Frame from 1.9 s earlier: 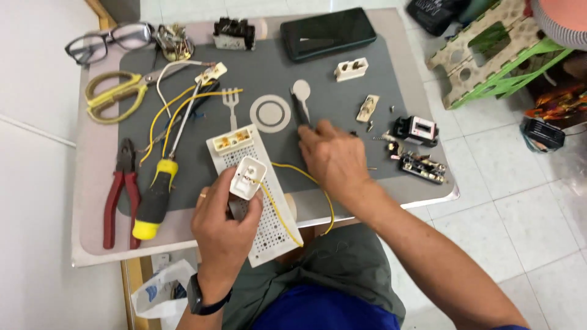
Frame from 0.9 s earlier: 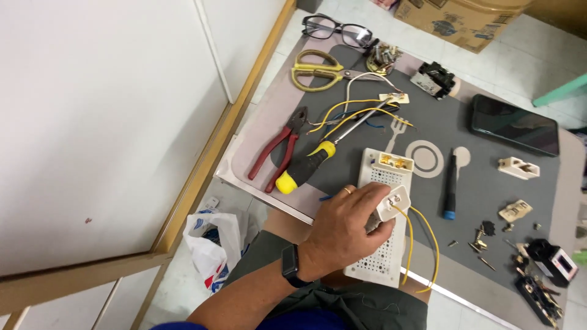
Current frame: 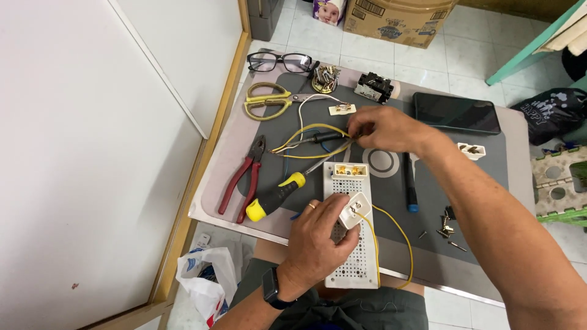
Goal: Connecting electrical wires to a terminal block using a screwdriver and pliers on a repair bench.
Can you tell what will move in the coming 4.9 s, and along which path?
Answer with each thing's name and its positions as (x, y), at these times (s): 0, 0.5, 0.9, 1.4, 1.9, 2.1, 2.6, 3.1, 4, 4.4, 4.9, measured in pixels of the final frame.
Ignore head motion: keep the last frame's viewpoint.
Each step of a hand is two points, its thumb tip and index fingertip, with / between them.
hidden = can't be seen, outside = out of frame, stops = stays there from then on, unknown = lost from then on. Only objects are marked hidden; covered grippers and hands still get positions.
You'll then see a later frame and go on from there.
white plastic socket housing: (355, 210) (356, 208) (357, 206) (357, 206) (357, 206) (357, 207) (356, 207) (357, 207) (356, 206) (357, 200) (346, 192)
black-handled screwdriver: (328, 137) (345, 121) (457, 208) (418, 226) (402, 228) (388, 223) (397, 226) (401, 226) (401, 226) (438, 166) (380, 174)
yellow socket lead wire: (376, 246) (377, 245) (377, 242) (375, 241) (375, 242) (374, 243) (375, 243) (377, 242) (375, 242) (375, 234) (354, 228)
right hand: (363, 141)/(354, 138) (360, 126)/(360, 118) (465, 224)/(462, 198) (430, 236)/(434, 223) (437, 245)/(408, 233) (419, 236)/(403, 229) (410, 242)/(421, 230) (396, 239)/(421, 223) (397, 233)/(408, 221) (441, 192)/(434, 177) unknown

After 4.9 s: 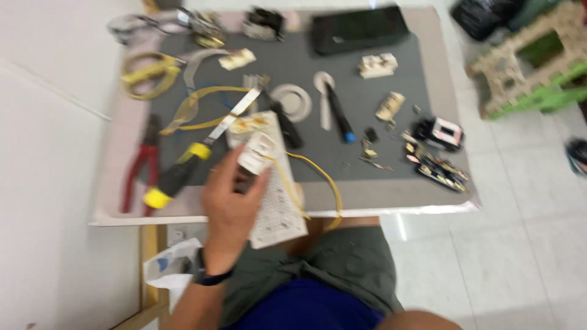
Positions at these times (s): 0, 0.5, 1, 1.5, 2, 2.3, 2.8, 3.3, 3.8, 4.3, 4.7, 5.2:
white plastic socket housing: (258, 152) (256, 155) (258, 166) (221, 140) (257, 159) (265, 168) (296, 134) stops
white perforated mounting board: (269, 182) (269, 182) (269, 182) (269, 182) (269, 182) (269, 182) (269, 182) (269, 182) (269, 182) (264, 170) (256, 166) (272, 164)
yellow socket lead wire: (287, 185) (282, 190) (274, 201) (263, 202) (323, 203) (338, 201) (353, 111) stops
long blue wire: (199, 89) (199, 89) (199, 89) (199, 89) (199, 89) (199, 89) (199, 89) (218, 92) (192, 70) (159, 72) stops
short blue lead wire: (221, 188) (221, 188) (221, 188) (221, 188) (221, 188) (221, 188) (221, 188) (221, 188) (221, 188) (217, 151) (192, 149) (209, 146)
left hand: (267, 172)/(243, 148) (263, 170)/(241, 147) (264, 190)/(239, 156) (232, 163)/(203, 133) (265, 180)/(238, 158) (278, 192)/(246, 183) (250, 200)/(224, 185) (198, 95)/(190, 96) (162, 84)/(158, 70) (193, 162)/(186, 167) (167, 146)/(174, 150) (177, 141)/(179, 142)

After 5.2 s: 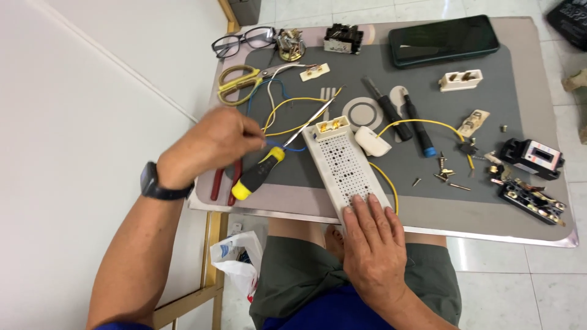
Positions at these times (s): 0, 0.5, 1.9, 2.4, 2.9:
long blue wire: (261, 83) (255, 85) (305, 98) (321, 216) (289, 228)
short blue lead wire: (286, 148) (283, 161) stops
left hand: (265, 143)/(266, 144) (250, 89)/(251, 87) (304, 100)/(304, 112) (275, 176)/(280, 184) (248, 182)/(247, 167)
right hand: (341, 227)/(345, 209) (324, 236)/(331, 214) (371, 193)/(362, 157) (347, 242)/(359, 267) (346, 281)/(345, 290)

